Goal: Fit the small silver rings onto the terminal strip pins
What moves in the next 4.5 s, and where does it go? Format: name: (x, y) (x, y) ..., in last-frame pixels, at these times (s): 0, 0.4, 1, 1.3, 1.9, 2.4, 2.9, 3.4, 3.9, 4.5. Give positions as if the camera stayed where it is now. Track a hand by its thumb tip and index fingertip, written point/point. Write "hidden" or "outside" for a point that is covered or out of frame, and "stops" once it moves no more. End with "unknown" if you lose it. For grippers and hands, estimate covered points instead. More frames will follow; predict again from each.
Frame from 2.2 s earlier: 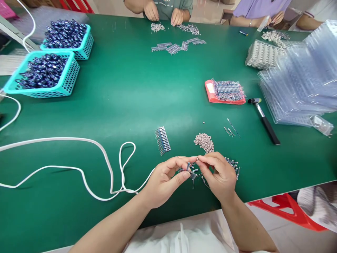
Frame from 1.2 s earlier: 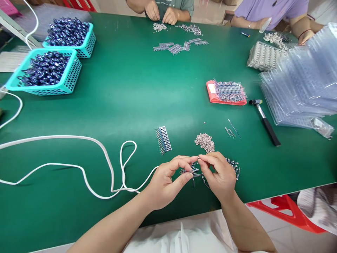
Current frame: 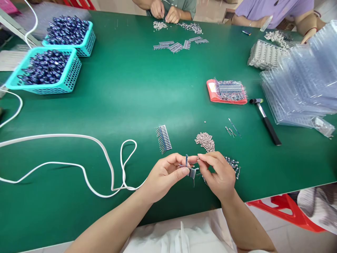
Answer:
left hand: (190, 169)/(189, 169) (188, 168)/(188, 167) (187, 168)/(187, 168) (188, 168)/(187, 169) (189, 169)/(188, 169) (188, 167)/(187, 168) (187, 167)/(185, 166) stops

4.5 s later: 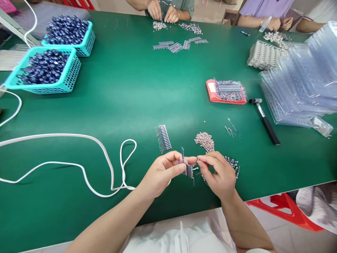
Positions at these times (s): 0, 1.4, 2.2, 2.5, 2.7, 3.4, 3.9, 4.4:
blue terminal strip with wire pins: (188, 169) (190, 171) (189, 169) (188, 169) (188, 169) (190, 178) stops
small silver ring: (197, 158) (206, 160) hidden hidden hidden (204, 161) stops
left hand: (187, 164)/(185, 164) (189, 167)/(187, 168) (187, 164)/(184, 166) (187, 165)/(184, 167) (188, 165)/(185, 166) (192, 180)/(196, 182) stops
right hand: (202, 162)/(198, 159) (207, 161)/(205, 159) (217, 159)/(214, 162) (217, 159)/(215, 163) (218, 160)/(216, 163) (205, 161)/(202, 161) stops

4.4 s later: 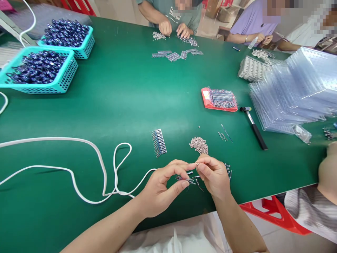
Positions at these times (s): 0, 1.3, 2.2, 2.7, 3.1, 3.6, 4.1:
blue terminal strip with wire pins: (185, 179) (184, 177) (186, 180) (185, 174) stops
small silver ring: (197, 164) (196, 164) (197, 166) (199, 167) (192, 168) (191, 168) (190, 170)
left hand: (186, 182)/(189, 183) (185, 179)/(188, 179) (186, 181)/(190, 182) (183, 175)/(185, 175) (185, 170)/(183, 169) (185, 171)/(186, 170) (185, 172)/(185, 172)
right hand: (199, 164)/(196, 164) (198, 168)/(197, 165) (199, 169)/(197, 165) (200, 170)/(199, 167) (196, 171)/(193, 169) (195, 172)/(192, 170) (193, 173)/(191, 172)

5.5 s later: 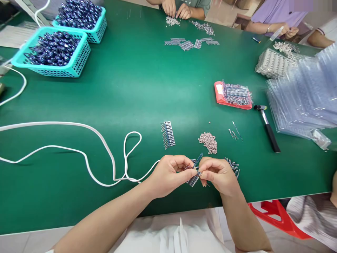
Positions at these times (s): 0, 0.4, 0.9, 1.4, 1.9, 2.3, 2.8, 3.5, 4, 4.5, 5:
blue terminal strip with wire pins: (195, 176) (195, 177) (195, 176) (194, 166) (191, 162) (197, 169) (200, 173) stops
left hand: (197, 171)/(194, 174) (197, 173)/(194, 175) (197, 173)/(195, 175) (197, 162)/(193, 162) (194, 158)/(190, 158) (199, 166)/(193, 167) (198, 174)/(198, 175) stops
right hand: (200, 175)/(200, 173) (200, 175)/(200, 173) (199, 175)/(199, 173) (216, 151)/(212, 151) (207, 145)/(205, 149) (207, 160)/(204, 159) (208, 162)/(207, 158) stops

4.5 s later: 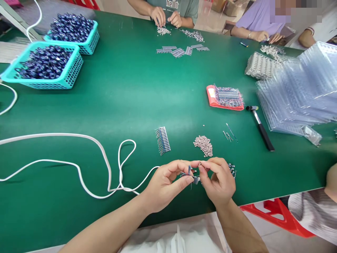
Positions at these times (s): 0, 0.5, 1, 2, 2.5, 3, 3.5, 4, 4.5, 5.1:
left hand: (192, 178)/(192, 178) (192, 179)/(192, 179) (192, 179)/(192, 179) (192, 178)/(193, 179) (191, 182)/(197, 182) stops

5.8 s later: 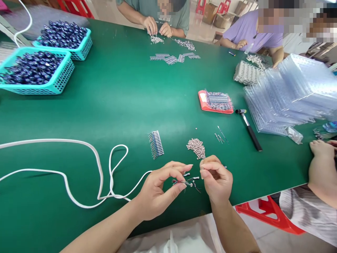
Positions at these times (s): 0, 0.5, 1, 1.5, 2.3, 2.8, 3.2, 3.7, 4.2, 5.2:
blue terminal strip with wire pins: (184, 183) (183, 182) (183, 182) (183, 181) (182, 175) stops
small silver ring: (201, 169) hidden hidden hidden hidden (193, 173) (189, 174) (189, 170) (189, 170) (187, 172)
left hand: (182, 184)/(185, 185) (181, 182)/(184, 184) (181, 181)/(183, 183) (181, 181)/(183, 183) (181, 174)/(179, 175) (181, 173)/(179, 173) (183, 175)/(180, 174) (183, 171)/(180, 169) (185, 173)/(181, 171) (183, 172)/(182, 172)
right hand: (202, 170)/(203, 168) (216, 164)/(213, 168) (218, 165)/(215, 168) (219, 164)/(217, 168) (211, 166)/(209, 169) (195, 176)/(195, 174) (192, 177)/(191, 174) (191, 173)/(189, 172) (191, 173)/(189, 171) (188, 174)/(187, 174)

